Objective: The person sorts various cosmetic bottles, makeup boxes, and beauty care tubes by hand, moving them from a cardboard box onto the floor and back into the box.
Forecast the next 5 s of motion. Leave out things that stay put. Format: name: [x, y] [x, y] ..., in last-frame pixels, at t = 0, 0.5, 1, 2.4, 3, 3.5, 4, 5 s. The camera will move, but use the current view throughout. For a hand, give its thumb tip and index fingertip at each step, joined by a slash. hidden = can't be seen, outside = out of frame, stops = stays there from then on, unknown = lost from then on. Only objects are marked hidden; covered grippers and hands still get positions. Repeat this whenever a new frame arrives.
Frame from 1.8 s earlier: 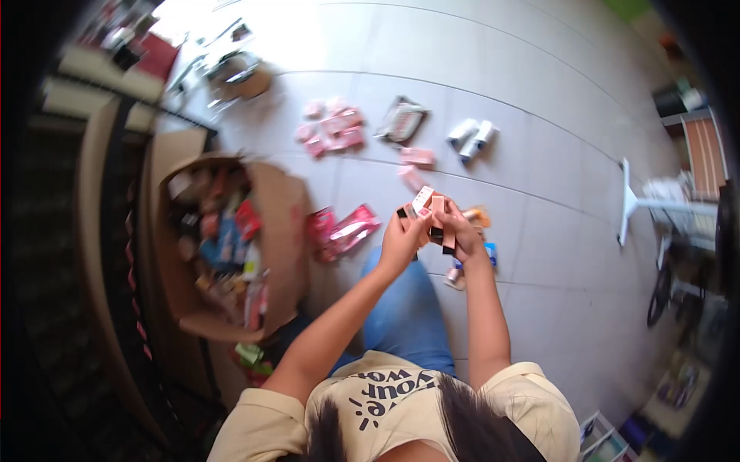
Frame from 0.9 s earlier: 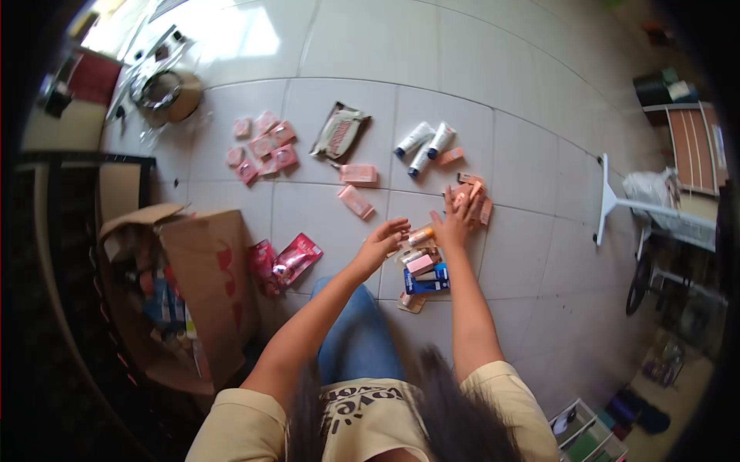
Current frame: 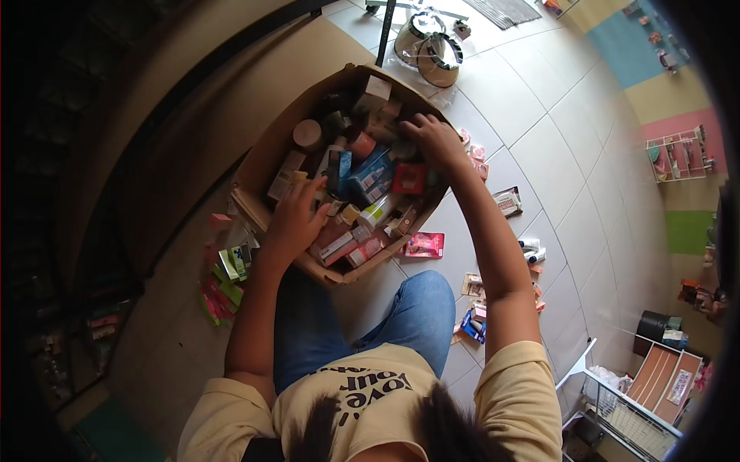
small peach box with black end: hidden [437, 120] hidden hidden [514, 349] stops
red square box: [409, 178] [409, 178] [409, 178] [421, 130] [495, 173] [456, 223] stops
bunch of slim blue boxes: [365, 176] [365, 176] [365, 176] [365, 176] [365, 176] [365, 176] [351, 179] [206, 193]
left hand: [330, 210]/[323, 174] [381, 194]/[367, 156] [395, 184]/[379, 142] [382, 176]/[370, 145] [384, 194]/[382, 166] [388, 193]/[384, 163] [338, 173]/[322, 161] [211, 222]/[231, 156]
right hand: [419, 137]/[402, 123] [446, 141]/[453, 129] [532, 310]/[526, 314] [425, 138]/[423, 139] [487, 172]/[490, 179] [441, 144]/[440, 134] [360, 171]/[391, 175] [199, 175]/[236, 146]

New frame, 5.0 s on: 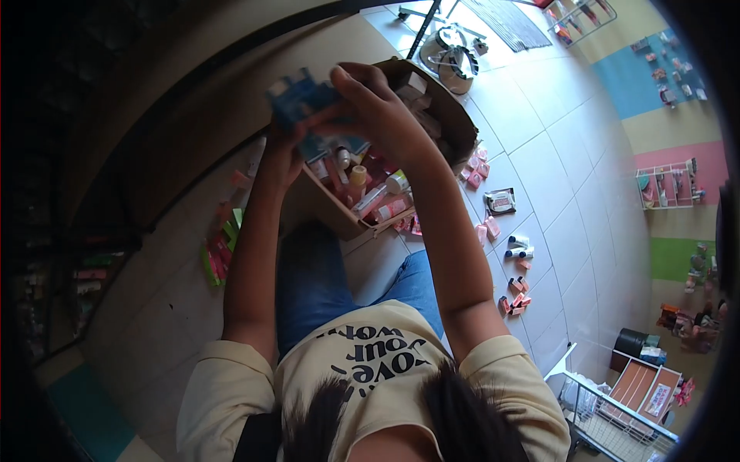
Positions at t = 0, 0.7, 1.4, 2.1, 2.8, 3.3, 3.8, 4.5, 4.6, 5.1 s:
bunch of slim blue boxes: [303, 106] [214, 328] [216, 318] stops
pink-label bottle with gold cap: [356, 185] [356, 185] [356, 185] [356, 185] [368, 181] [294, 174] [321, 209] [318, 242] [307, 239] [269, 231]
clear bottle with gold cap: hidden hidden hidden [369, 201] [382, 206] [363, 185] [309, 231] [300, 264] [292, 261] [265, 257]
pink-label bottle with gold cap: [314, 158] [314, 158] [314, 158] [314, 158] [314, 158] [314, 158] [314, 158] [314, 158] [313, 158] [327, 147]
left hand: [301, 130]/[312, 95] [203, 333]/[209, 317] [245, 310]/[232, 292] [246, 216]/[243, 204] [370, 186]/[365, 160] [275, 150]/[308, 150] [317, 230]/[329, 200] [290, 261]/[327, 243] [278, 259]/[318, 240] [248, 257]/[286, 229]
right hand: [340, 75]/[338, 80] [257, 240]/[250, 247] [299, 264]/[297, 255] [381, 214]/[370, 187] [397, 216]/[389, 195] [385, 194]/[373, 175] [346, 218]/[315, 217] [319, 174]/[317, 162] [322, 161]/[327, 153] [315, 149]/[323, 146]

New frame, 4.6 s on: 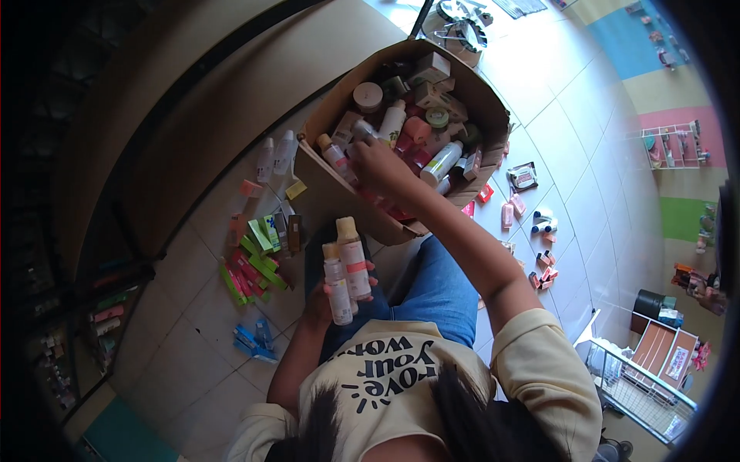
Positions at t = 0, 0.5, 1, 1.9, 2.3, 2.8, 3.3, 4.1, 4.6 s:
pink-label bottle with gold cap: [354, 260] [308, 264] [196, 308] [186, 293] [202, 310] [198, 300] [188, 276] hidden hidden
clear bottle with gold cap: [336, 284] [305, 284] [209, 313] [198, 282] [191, 285] [191, 285] [191, 285] hidden hidden
pink-label bottle with gold cap: [336, 159] [349, 148] [227, 263] [200, 273] [200, 271] [200, 271] [200, 271] hidden hidden
white bottle with yellow-green label: [392, 122] [392, 122] [392, 122] [392, 122] [392, 122] [386, 123] [436, 127] [524, 142] [488, 97]
white bottle with yellow-green label: [442, 163] [442, 163] [442, 163] [442, 163] [442, 163] [442, 163] [442, 143] [538, 156] [496, 106]
left hand: [324, 288]/[360, 254] [289, 292]/[323, 248] [210, 301]/[201, 298] [182, 287]/[187, 286] [190, 307]/[192, 305] [186, 275]/[174, 277] [283, 187]/[282, 175] [343, 151]/[340, 121] [346, 156]/[337, 121]
right hand: [351, 164]/[354, 154] [343, 152]/[348, 146] [221, 273]/[222, 261] [204, 273]/[193, 258] [240, 268]/[235, 261] [367, 132]/[392, 115] [415, 151]/[456, 142] [534, 160]/[529, 142] [488, 95]/[491, 102]

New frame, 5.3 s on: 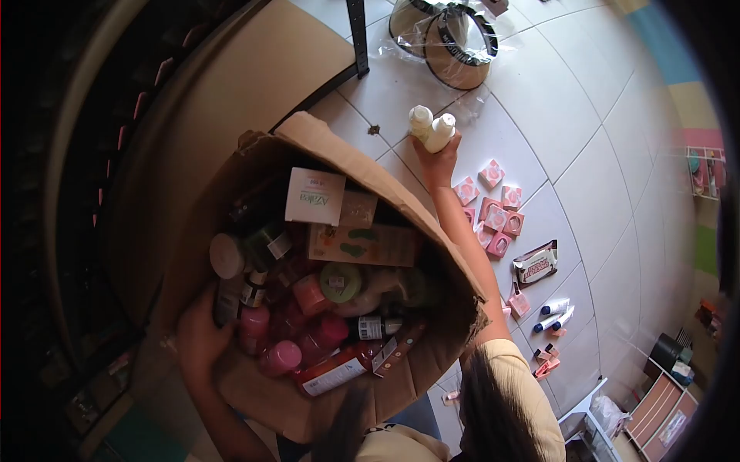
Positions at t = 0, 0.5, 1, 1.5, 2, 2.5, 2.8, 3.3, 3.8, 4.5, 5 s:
white bottle with yellow-green label: [441, 132] [439, 153] stops
carton with green and orange print: [362, 244] [362, 244] [344, 236] [275, 290] [171, 62] [400, 83] [408, 82] hidden hidden hidden hidden
white carton with green lettering: [314, 196] [314, 196] [310, 190] [292, 178] [336, 173] [474, 134] [462, 134] stops
left hand: [232, 324]/[213, 281] [238, 302]/[223, 262] [332, 263]/[358, 232] [233, 346]/[220, 313] [163, 133]/[164, 75] [397, 115]/[408, 58] [392, 112]/[410, 63] [146, 199]/[145, 169] [202, 335]/[199, 319] [196, 335]/[196, 326] [198, 339]/[196, 329]
right hand: [410, 138]/[445, 126] [474, 175]/[503, 162] [347, 261]/[318, 222] [292, 232]/[256, 175] [378, 233]/[366, 104] [476, 151]/[495, 129] [474, 134]/[517, 79] [396, 154]/[378, 126] [266, 225]/[240, 203] [265, 227]/[238, 203] [260, 227]/[237, 213]

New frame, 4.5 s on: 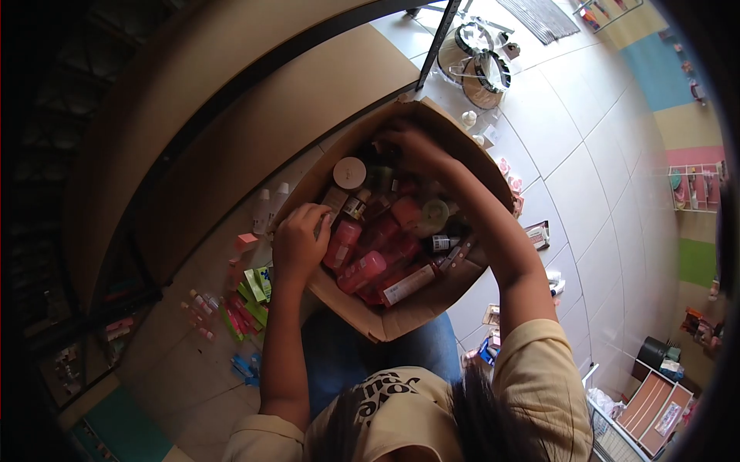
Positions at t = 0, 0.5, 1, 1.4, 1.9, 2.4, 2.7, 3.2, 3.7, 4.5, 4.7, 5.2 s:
flat black makeup compact: hidden hidden [518, 267] [513, 343] [531, 361] [503, 365] stops
slim peach lipstick box: hidden hidden hidden hidden hidden [547, 297] [478, 337] [546, 367] stops
dark green jar: [378, 175] [378, 175] [378, 175] [378, 175] [378, 175] [378, 175] [378, 175] [378, 175] [378, 175] [378, 175] [367, 186] [329, 225]
jar with pale green lid: [435, 213] [435, 213] [435, 213] [435, 213] [435, 213] [435, 213] [435, 213] [435, 213] [434, 215] [426, 177] hidden hidden
pink bottle with peach cap: [405, 213] [405, 213] [405, 213] [405, 213] [405, 213] [405, 213] [405, 213] [405, 213] [405, 213] [402, 147] [382, 145] [375, 147]
left hand: [327, 218]/[327, 212] [326, 223]/[323, 217] [366, 170]/[372, 163] [373, 137]/[367, 137] [354, 134]/[353, 129] [462, 240]/[480, 220] [501, 372]/[520, 358] [391, 354]/[403, 349] [376, 303]/[377, 294] [380, 274]/[373, 252] [382, 213]/[378, 179] [347, 242]/[316, 224]
right hand: [388, 156]/[374, 137] [382, 157]/[365, 146] [535, 263]/[525, 233] [528, 340]/[522, 337] [537, 357]/[535, 360] [513, 358]/[524, 356] [514, 352]/[508, 346] [531, 352]/[526, 349] [440, 250]/[444, 226] [398, 164]/[412, 130] [384, 167]/[393, 134] [372, 169]/[384, 129]

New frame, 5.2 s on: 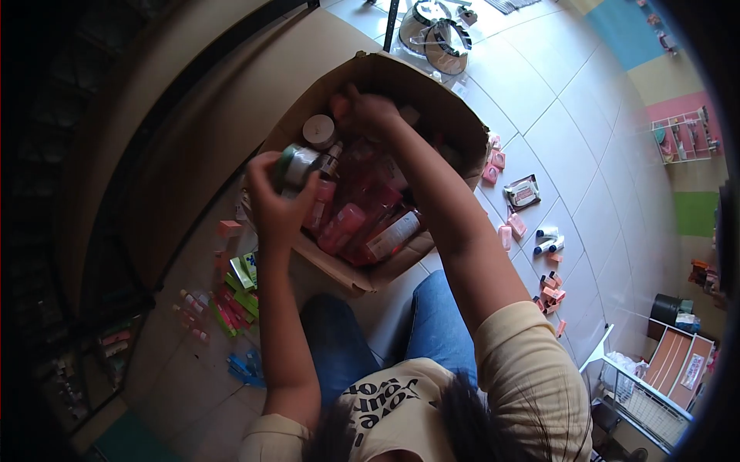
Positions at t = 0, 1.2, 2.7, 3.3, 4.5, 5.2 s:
dark green jar: [296, 167] hidden [360, 289] [360, 289] [360, 289] hidden
jar with pale green lid: hidden [368, 135] hidden [406, 292] stops
jar with white lid: [319, 131] [319, 131] [332, 136] [297, 342] [344, 312] hidden
pink bottle with peach cap: [341, 106] [328, 118] [359, 123] [359, 123] [359, 123] hidden
left hand: [313, 174]/[280, 158] [391, 290]/[383, 270] [332, 147]/[336, 112] [299, 338]/[277, 318] [298, 289]/[294, 285] [327, 137]/[336, 129]
right hand: [340, 124]/[348, 88] [328, 142]/[334, 112] [381, 285]/[381, 265] [424, 285]/[426, 273] [445, 158]/[440, 151] [378, 310]/[371, 290]

